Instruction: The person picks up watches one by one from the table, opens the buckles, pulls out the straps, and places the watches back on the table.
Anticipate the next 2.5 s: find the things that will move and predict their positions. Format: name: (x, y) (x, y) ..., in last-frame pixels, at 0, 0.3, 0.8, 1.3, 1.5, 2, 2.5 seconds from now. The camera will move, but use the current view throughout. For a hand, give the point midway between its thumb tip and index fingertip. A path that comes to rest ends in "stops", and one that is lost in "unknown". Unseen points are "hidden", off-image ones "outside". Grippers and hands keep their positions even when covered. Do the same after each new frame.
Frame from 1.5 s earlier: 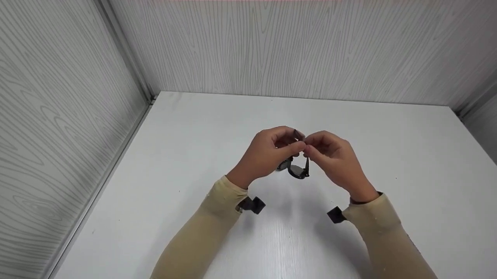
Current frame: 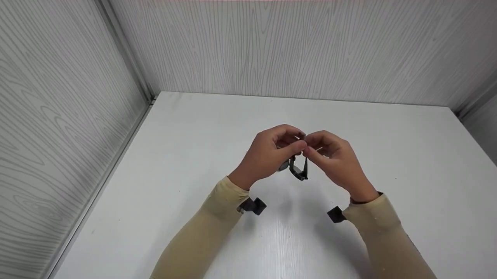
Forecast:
black strap wristwatch: (299, 172) (298, 172) (298, 173) (294, 163) (295, 159) (301, 154) (306, 162)
left hand: (302, 137) (302, 138) (302, 139) (292, 128) (295, 133) (295, 134) (295, 141)
right hand: (299, 144) (299, 143) (299, 144) (307, 137) (312, 131) (313, 130) (321, 130)

